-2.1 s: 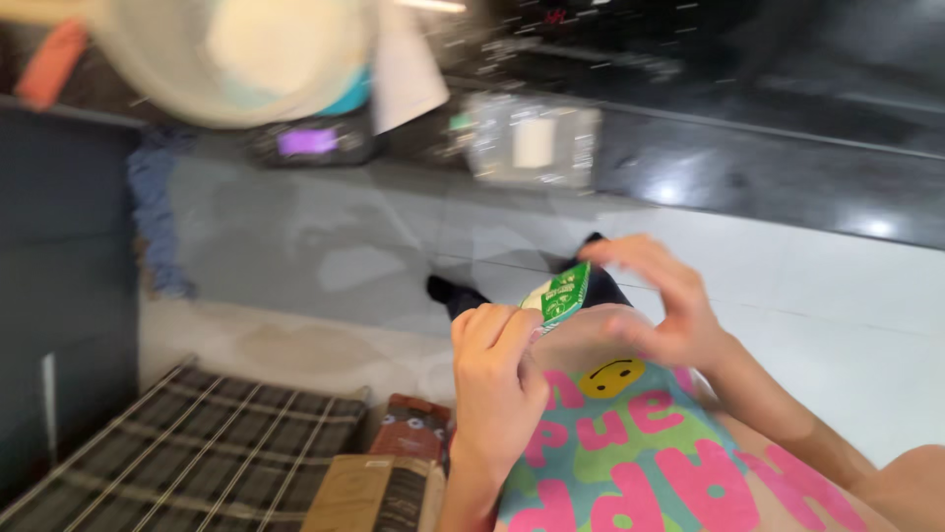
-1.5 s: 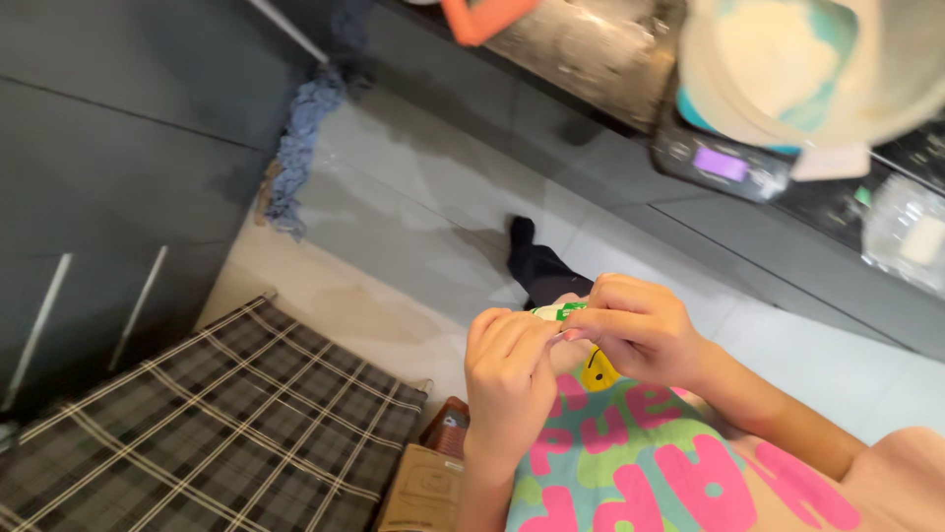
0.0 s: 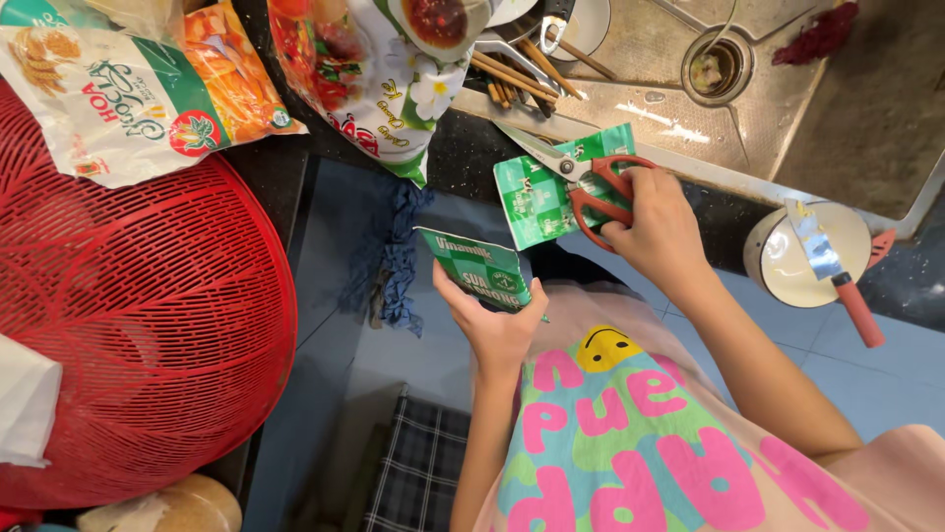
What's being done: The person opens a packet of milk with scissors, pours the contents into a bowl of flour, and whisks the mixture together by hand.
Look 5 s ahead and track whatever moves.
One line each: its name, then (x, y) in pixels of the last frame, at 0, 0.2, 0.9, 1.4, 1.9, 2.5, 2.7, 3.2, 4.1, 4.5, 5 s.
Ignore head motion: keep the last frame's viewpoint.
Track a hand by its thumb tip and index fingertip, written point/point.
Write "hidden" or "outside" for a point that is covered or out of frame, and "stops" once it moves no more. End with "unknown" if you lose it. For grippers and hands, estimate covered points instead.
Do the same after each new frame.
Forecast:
green and white milk pouch: (480, 270) (473, 265) (451, 270) (451, 263) (444, 263) (487, 279) (548, 291) (723, 329) (730, 313) (731, 314) (717, 318)
red-handled scissors: (582, 174) (590, 200) (510, 254) (519, 250) (538, 210) (724, 121) stops
left hand: (536, 282)/(443, 250) (529, 277)/(435, 248) (505, 272)/(409, 259) (503, 272)/(409, 257) (494, 267)/(403, 253) (543, 326)/(458, 243) (583, 357)/(528, 242) (696, 415)/(703, 283) (735, 384)/(735, 276) (745, 383)/(733, 269) (744, 384)/(710, 280)
right hand: (614, 221)/(627, 177) (604, 259)/(622, 201) (542, 341)/(536, 245) (546, 326)/(547, 250) (556, 277)/(570, 213) (570, 253)/(585, 153) (586, 398)/(589, 207) (714, 401)/(777, 263) (734, 313)/(795, 260) (719, 319)/(766, 267) (704, 312)/(745, 250)

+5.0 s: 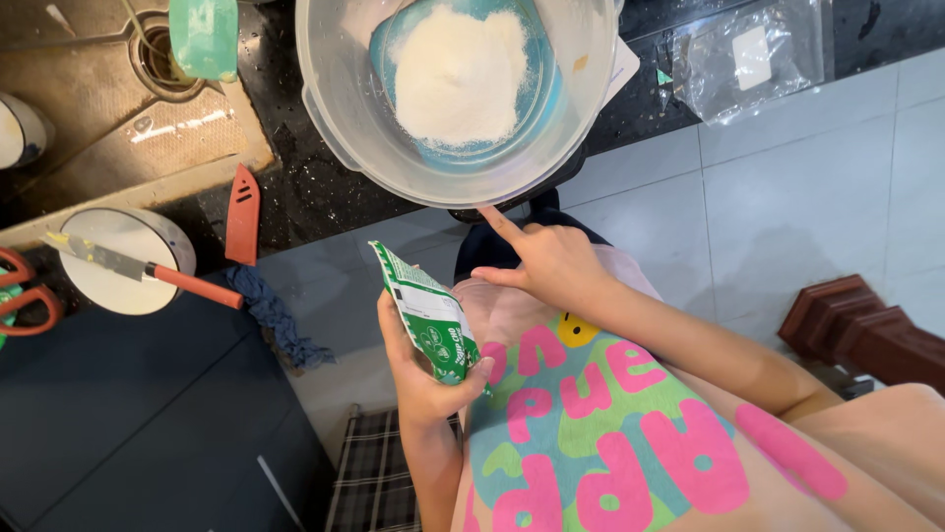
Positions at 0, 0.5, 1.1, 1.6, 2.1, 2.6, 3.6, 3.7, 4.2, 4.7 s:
green and white milk pouch: (430, 313) (434, 318) (430, 320) (525, 284) (544, 275) (544, 272) (598, 253) (643, 212) (603, 128) (514, 130)
left hand: (485, 362)/(411, 278) (492, 364)/(410, 285) (491, 366)/(408, 287) (569, 364)/(516, 246) (576, 343)/(531, 229) (575, 343)/(519, 205) (621, 376)/(542, 205) (583, 378)/(483, 201) (409, 217)/(393, 173) (495, 179)/(394, 84)
right hand: (480, 278)/(481, 197) (478, 283)/(471, 200) (486, 293)/(473, 214) (551, 381)/(516, 227) (561, 373)/(521, 246) (561, 367)/(528, 245) (600, 357)/(565, 223) (620, 324)/(609, 183) (611, 209)/(644, 74) (590, 160)/(550, 70)

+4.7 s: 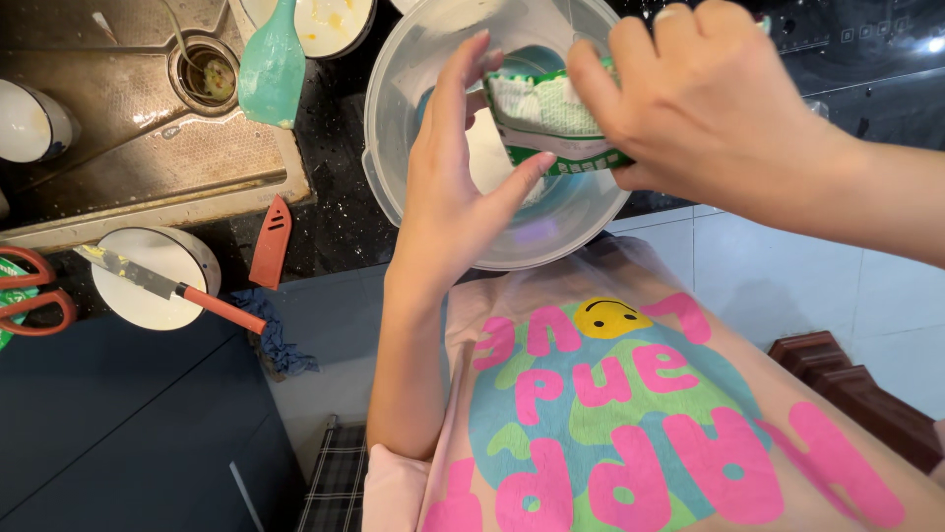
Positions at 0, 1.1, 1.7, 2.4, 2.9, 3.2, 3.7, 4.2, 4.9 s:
green and white milk pouch: (569, 118) (552, 132) (570, 163) (573, 168) (578, 167) (580, 166) (584, 166) (584, 169) (660, 91)
left hand: (549, 159)/(475, 48) (537, 174)/(512, 133) (520, 192)/(516, 159) (520, 185)/(519, 166) (525, 182)/(523, 166) (528, 184)/(527, 168) (532, 183)/(531, 167) (529, 185)/(529, 169) (510, 195)/(419, 134)
right hand: (634, 158)/(618, 62) (594, 144)/(571, 108) (579, 185)/(575, 136) (592, 187)/(581, 149) (590, 186)/(583, 150) (591, 185)/(587, 150) (594, 183)/(588, 150) (600, 181)/(593, 152) (659, 120)/(671, 80)

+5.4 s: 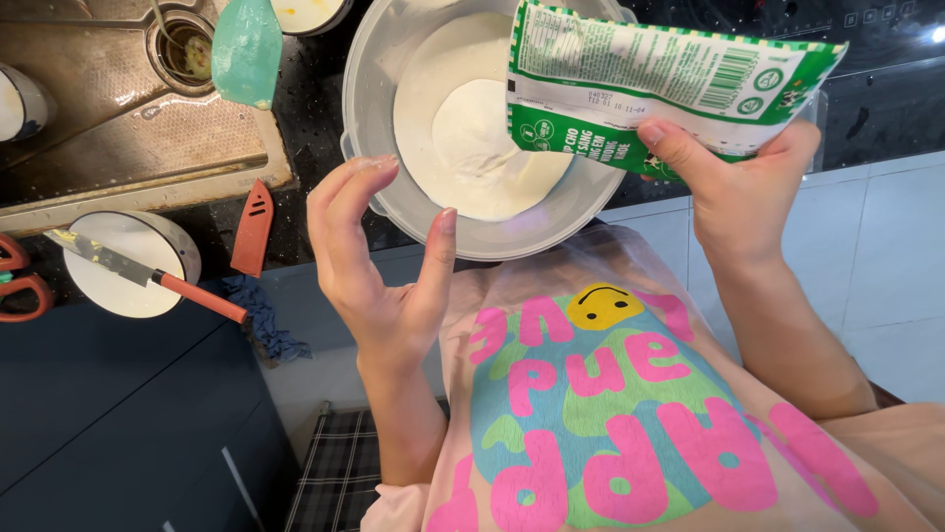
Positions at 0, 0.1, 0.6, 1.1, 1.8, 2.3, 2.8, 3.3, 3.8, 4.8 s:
green and white milk pouch: (657, 95) (658, 95) (681, 81) (674, 86) (679, 87) (677, 88) (672, 90) (667, 90) (679, 94) (681, 94)
left hand: (450, 209)/(387, 177) (449, 206)/(389, 175) (450, 208)/(394, 176) (450, 207)/(397, 175) (451, 206)/(401, 175) (454, 206)/(405, 175) (453, 205)/(408, 173) stops
right hand: (651, 128)/(671, 105) (647, 126)/(665, 113) (695, 102)/(692, 82) (685, 113)/(696, 86) (696, 110)/(692, 86) (693, 113)/(701, 89) (687, 115)/(695, 91) (699, 111)/(684, 88) (687, 118)/(700, 97) (697, 118)/(694, 93)

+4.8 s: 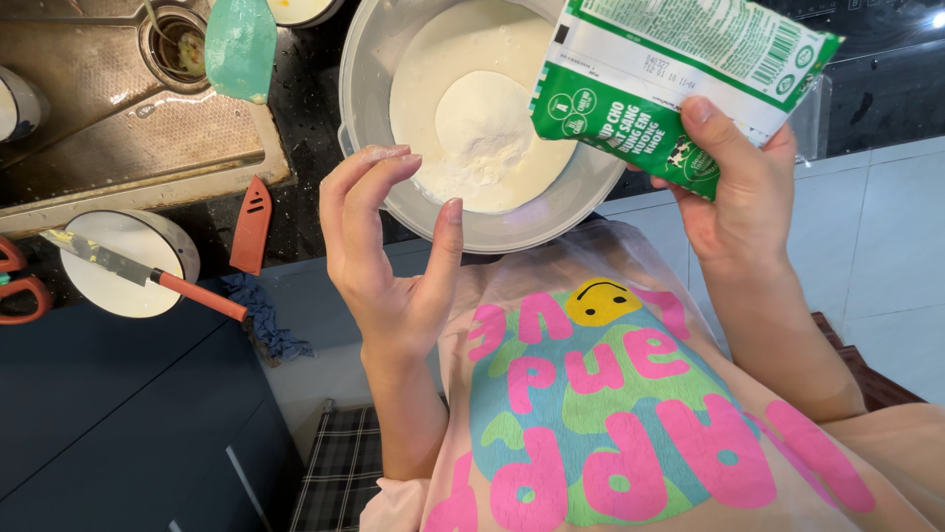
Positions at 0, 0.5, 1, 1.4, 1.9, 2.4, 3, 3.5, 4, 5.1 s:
green and white milk pouch: (679, 80) (673, 88) (668, 77) (659, 81) (659, 116) (667, 109) (657, 99) (668, 96) (648, 98) (651, 96)
right hand: (696, 103)/(692, 78) (677, 113)/(694, 91) (698, 96)/(689, 71) (702, 106)/(673, 100) (683, 150)/(678, 128) (687, 138)/(687, 114) (682, 128)/(675, 108) (676, 128)/(685, 109) (680, 129)/(669, 109) (671, 125)/(674, 100)

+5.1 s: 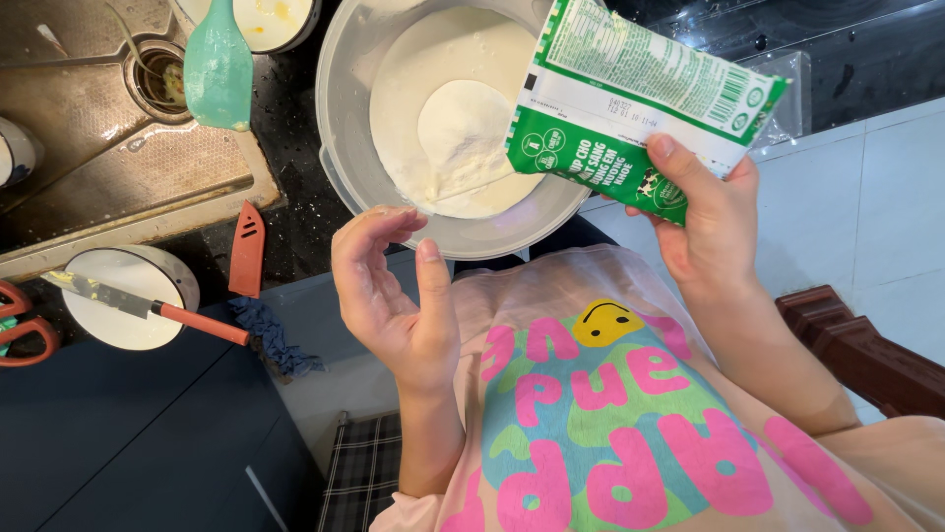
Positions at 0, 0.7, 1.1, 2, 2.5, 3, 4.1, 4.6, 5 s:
green and white milk pouch: (639, 112) (629, 109) (642, 111) (635, 109) (623, 111) (629, 111) (627, 114) (618, 200) (661, 168)
right hand: (661, 141)/(663, 114) (660, 135)/(652, 111) (658, 136)/(665, 110) (656, 139)/(656, 112) (654, 136)/(645, 112) (654, 140)/(652, 114) (668, 141)/(645, 134) (659, 206)/(617, 195) (667, 218)/(634, 196)

